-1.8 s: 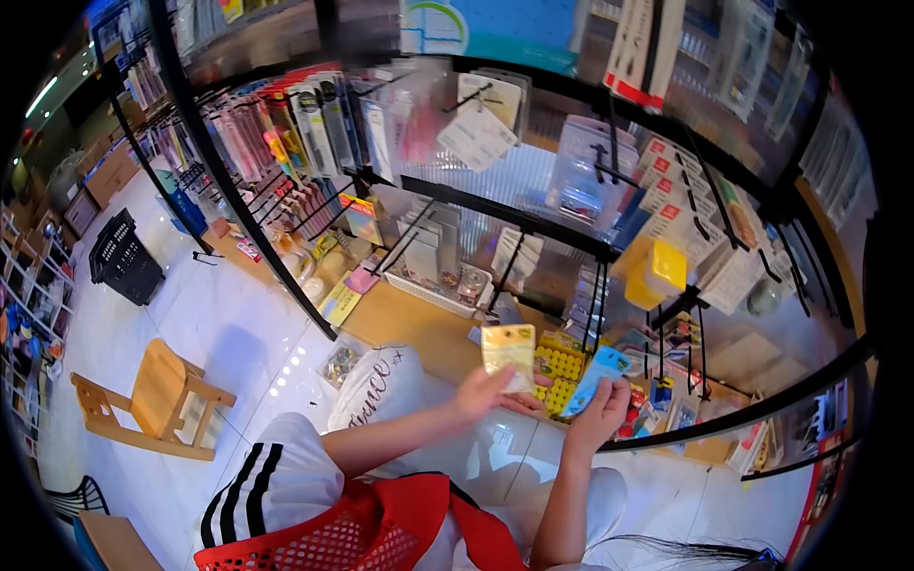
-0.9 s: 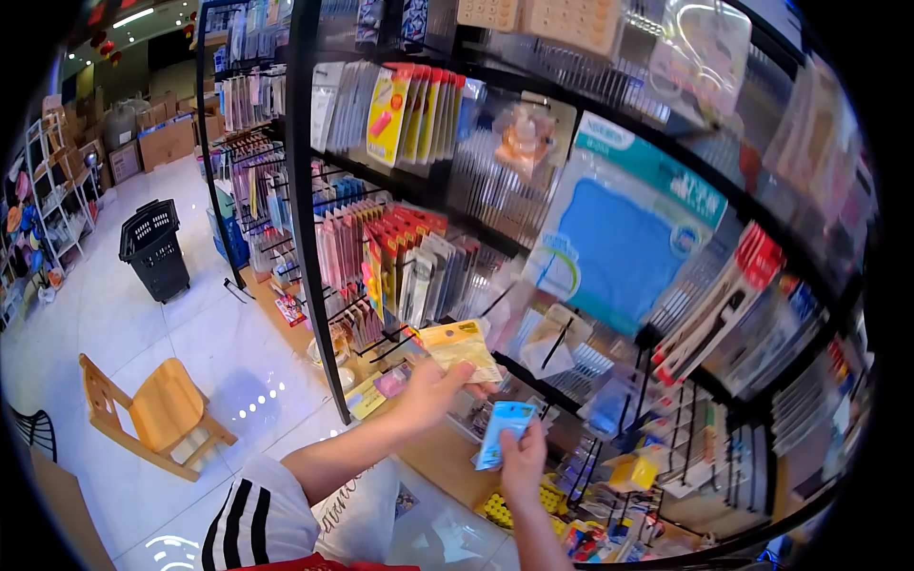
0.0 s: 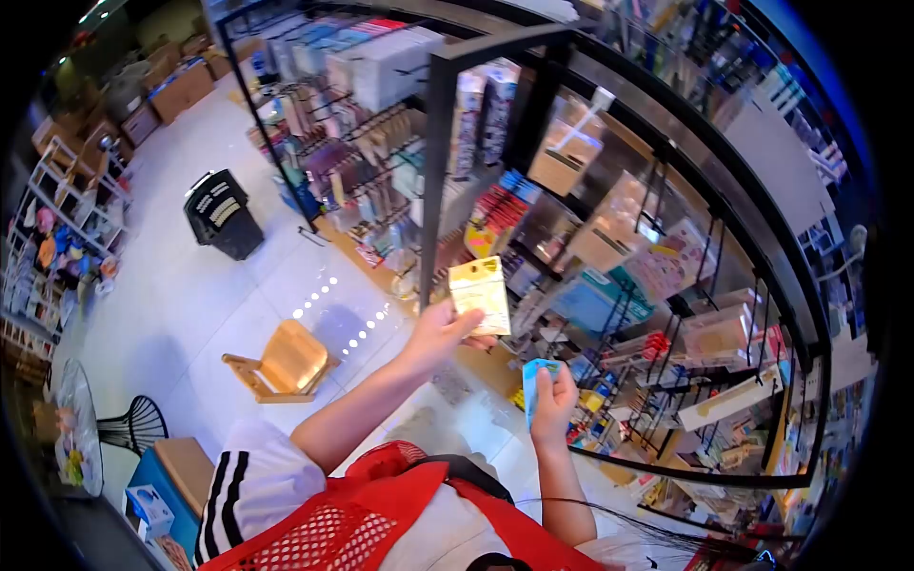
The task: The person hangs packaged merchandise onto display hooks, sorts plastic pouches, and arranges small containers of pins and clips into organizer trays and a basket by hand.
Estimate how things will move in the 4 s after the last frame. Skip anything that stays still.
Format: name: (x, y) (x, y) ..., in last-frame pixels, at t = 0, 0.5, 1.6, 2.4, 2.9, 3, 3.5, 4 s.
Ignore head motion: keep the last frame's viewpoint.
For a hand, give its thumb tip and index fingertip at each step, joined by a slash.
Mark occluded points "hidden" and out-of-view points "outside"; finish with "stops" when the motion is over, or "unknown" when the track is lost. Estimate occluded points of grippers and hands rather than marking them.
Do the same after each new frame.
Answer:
yellow packet: (480, 295) (382, 365) (417, 417) (509, 541) (505, 526) (497, 518) hidden hidden
blue packet: (537, 390) (524, 423) (464, 456) (505, 525) (457, 510) (450, 492) (397, 410) (379, 379)
left hand: (480, 310)/(486, 308) (394, 392)/(400, 377) (405, 432)/(416, 427) (495, 552)/(502, 542) (453, 514)/(456, 489) (445, 499)/(450, 476) (397, 403)/(403, 404) (376, 375)/(384, 354)
right hand: (540, 369)/(533, 372) (528, 424)/(530, 408) (456, 464)/(467, 456) (514, 549)/(523, 539) (511, 529)/(524, 515) (503, 521)/(515, 505) (397, 419)/(417, 399) (516, 388)/(533, 384)

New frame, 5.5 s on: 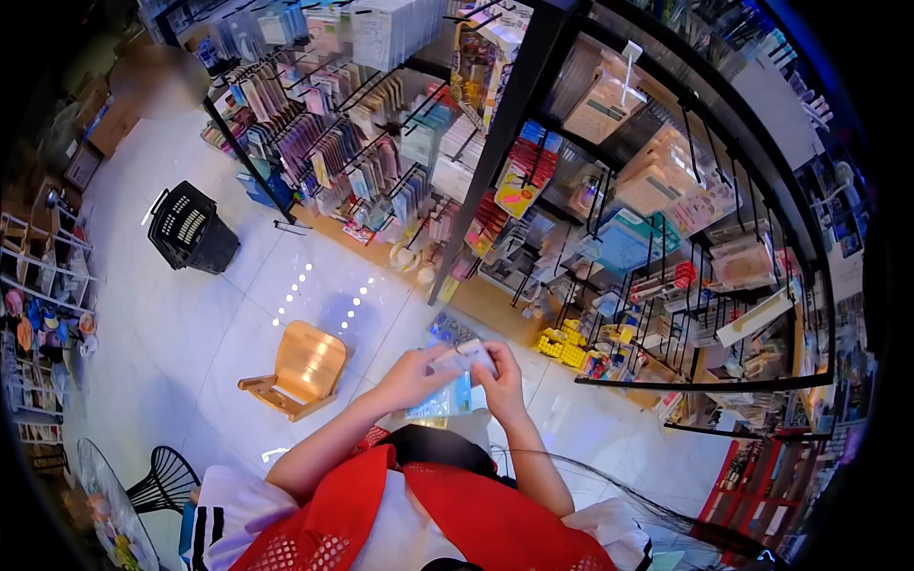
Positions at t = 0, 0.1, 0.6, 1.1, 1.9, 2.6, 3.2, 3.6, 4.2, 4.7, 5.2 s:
yellow packet: (433, 423) (431, 424) (418, 433) (348, 276) (367, 185) (393, 212) (417, 238) (525, 366) (550, 323) (571, 254) (593, 233)
blue packet: (441, 398) (431, 395) (427, 401) (368, 262) (380, 184) (399, 163) (406, 232) (493, 326) (538, 307) hidden hidden
small white eraser-like pack: (463, 357) (444, 353) (439, 350) (380, 221) (393, 152) hidden hidden hidden hidden hidden hidden
left hand: (455, 374)/(458, 362) (443, 370)/(442, 356) (441, 368)/(437, 357) (380, 234)/(382, 232) (392, 163)/(396, 155) (410, 146)/(411, 138) (403, 212)/(409, 219) (490, 321)/(492, 316) (535, 320)/(536, 319) (560, 249)/(560, 253) (572, 227)/(572, 230)
right hand: (473, 365)/(477, 347) (461, 357)/(463, 337) (456, 345)/(455, 327) (393, 205)/(404, 197) (401, 138)/(419, 138) (395, 159)/(414, 138) (393, 249)/(400, 252) (514, 363)/(507, 364) (540, 327)/(548, 322) (580, 258)/(576, 257) (598, 232)/(597, 231)

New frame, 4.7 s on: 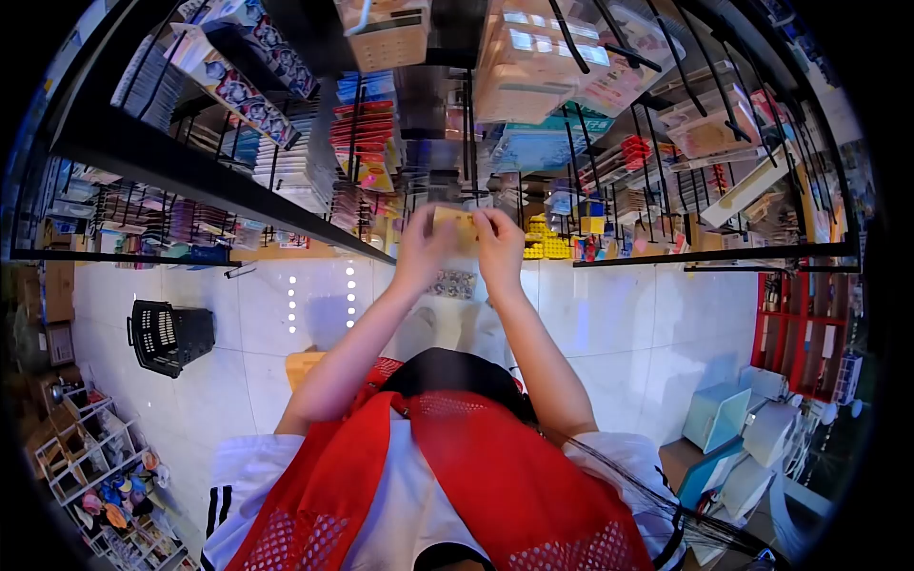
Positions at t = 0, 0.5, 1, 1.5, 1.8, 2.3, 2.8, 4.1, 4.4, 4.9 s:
yellow packet: (454, 228) (471, 185) (477, 151) hidden hidden hidden hidden hidden (457, 153) hidden
packaged peach calculators: (388, 31) (388, 31) (388, 31) (383, 10) outside outside outside (392, 56) (383, 72) hidden
left hand: (445, 219)/(449, 219) (449, 181)/(452, 182) (450, 144)/(446, 135) (445, 39)/(317, 19) outside (390, 2)/outside outside (324, 76)/(317, 23) (389, 340)/(367, 289) (478, 323)/(477, 308)
right hand: (476, 216)/(472, 214) (484, 172)/(483, 170) (497, 158)/(501, 146) (540, 219)/(550, 199) (524, 254)/(536, 230) (368, 72)/outside (362, 15)/outside (375, 118)/(442, 38) (479, 311)/(504, 272) (498, 294)/(506, 286)

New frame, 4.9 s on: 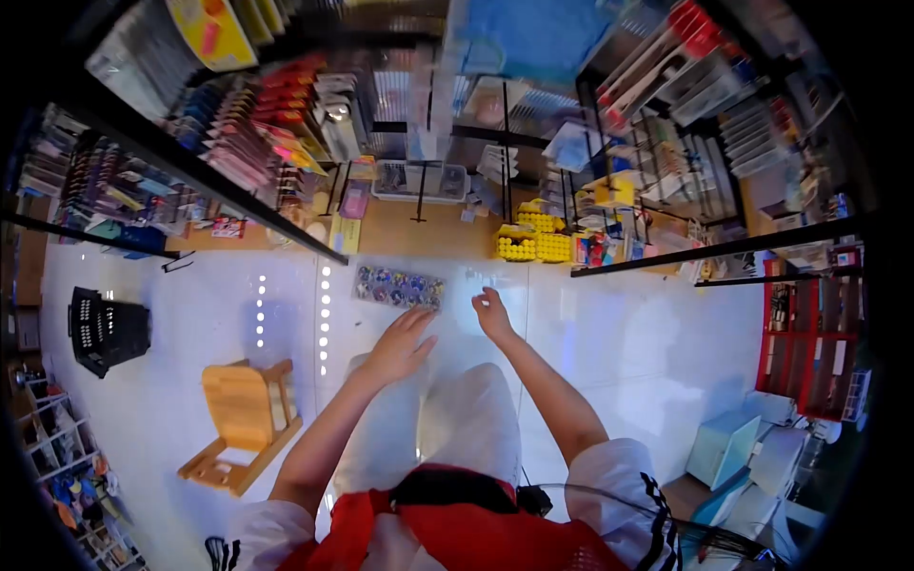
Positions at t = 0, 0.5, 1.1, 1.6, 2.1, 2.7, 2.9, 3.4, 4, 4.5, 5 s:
clear card-holder pouch: hidden (488, 200) (469, 229) (449, 260) (422, 272) (453, 275) (446, 286) (419, 225) (417, 189) (424, 185) (417, 199)
small clear box of push pins: hidden (473, 202) (458, 233) (442, 265) (407, 285) (399, 294) (414, 307) (405, 241) (405, 202) (410, 197) (408, 224)
stack of clear pouches: (426, 143) (426, 143) (426, 143) (426, 143) (426, 143) (426, 143) (426, 143) (426, 143) (426, 143) (426, 143) (427, 167)
left hand: (432, 341)/(432, 315) (413, 323)/(413, 303) (400, 325)/(395, 303) (429, 291)/(420, 265) (409, 272)/(401, 264) (396, 284)/(391, 275) (414, 286)/(415, 286) (402, 213)/(406, 218) (397, 178)/(402, 173) (402, 167)/(409, 158) (404, 187)/(411, 183)
right hand: (471, 299)/(484, 288) (460, 229)/(475, 213) (481, 192)/(488, 185) (454, 265)/(455, 257) (437, 288)/(435, 279) (470, 290)/(468, 285) (470, 276)/(470, 274) (422, 214)/(425, 209) (429, 174)/(432, 172) (448, 170)/(443, 161) (423, 198)/(437, 180)

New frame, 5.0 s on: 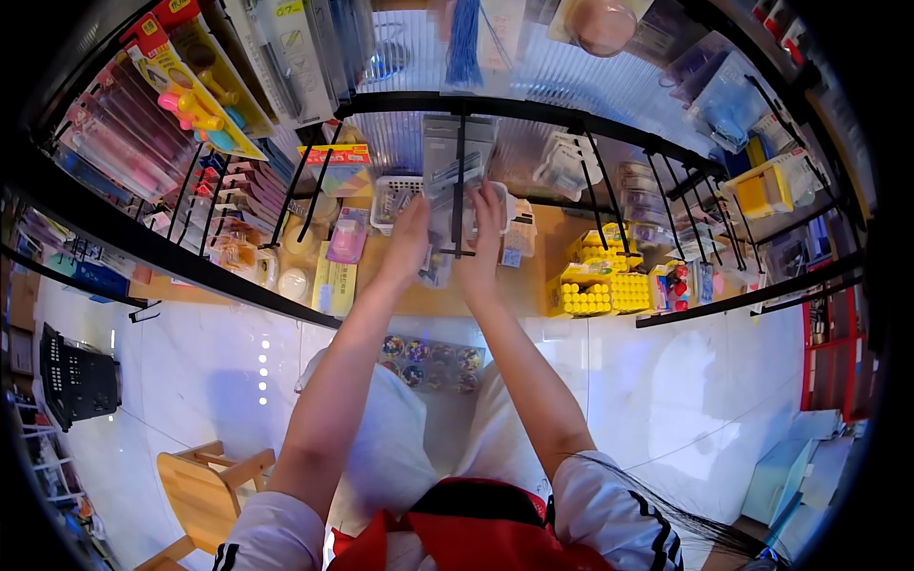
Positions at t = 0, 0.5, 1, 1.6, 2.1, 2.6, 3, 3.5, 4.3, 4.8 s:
clear card-holder pouch: (450, 217) (454, 237) (515, 295) (497, 287) (448, 260) (455, 184) (458, 180) (459, 168) (456, 171) (451, 179)
small clear box of push pins: (434, 266) (392, 257) (417, 248) (358, 325) (354, 323) (356, 323) (354, 330) stops
stack of clear pouches: (457, 174) (452, 193) (453, 195) (407, 296) (386, 274) (384, 272) (380, 276) (388, 278) stops
left hand: (424, 197)/(436, 193) (422, 204)/(421, 183) (444, 198)/(444, 191) (400, 285)/(399, 285) (372, 265)/(376, 260) (370, 265)/(374, 261) (370, 269)/(374, 261) (375, 271)/(379, 266) stops
right hand: (459, 218)/(482, 184) (468, 252)/(470, 239) (530, 278)/(525, 279) (510, 269)/(510, 268) (465, 243)/(476, 258) (487, 172)/(487, 175) (479, 163)/(475, 151) (486, 179)/(489, 171) (478, 172)/(494, 158) (481, 178)/(489, 169)

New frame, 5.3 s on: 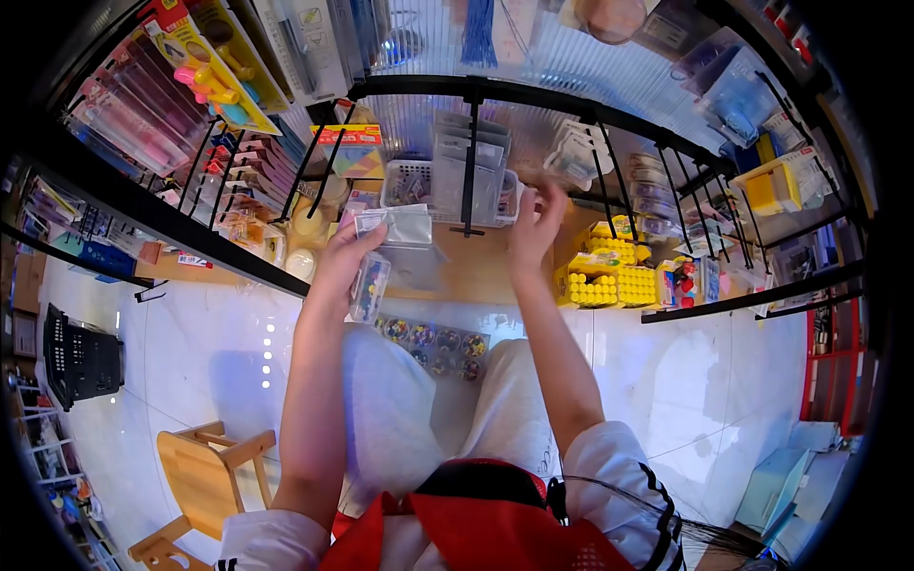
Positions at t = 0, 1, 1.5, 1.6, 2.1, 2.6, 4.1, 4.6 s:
small clear box of push pins: (368, 288) (439, 343) (451, 351) (452, 348) (431, 323) (428, 319) (418, 350) (378, 331)
stack of clear pouches: (400, 243) (476, 280) (496, 290) (494, 288) (463, 260) (468, 272) (474, 291) (383, 260)
clear pouch with printed header: hidden hidden (535, 255) (541, 254) (527, 251) (537, 290) (551, 300) (479, 277)
left hand: (380, 227)/(387, 226) (479, 289)/(488, 309) (495, 295)/(498, 283) (490, 292)/(493, 282) (452, 265)/(451, 261) (454, 263)/(459, 265) (472, 326)/(479, 300) (399, 266)/(397, 257)
right hand: (523, 192)/(541, 178) (474, 338)/(514, 279) (521, 277)/(537, 261) (527, 276)/(534, 261) (514, 265)/(515, 251) (544, 291)/(521, 279) (560, 245)/(529, 248) (496, 252)/(498, 255)

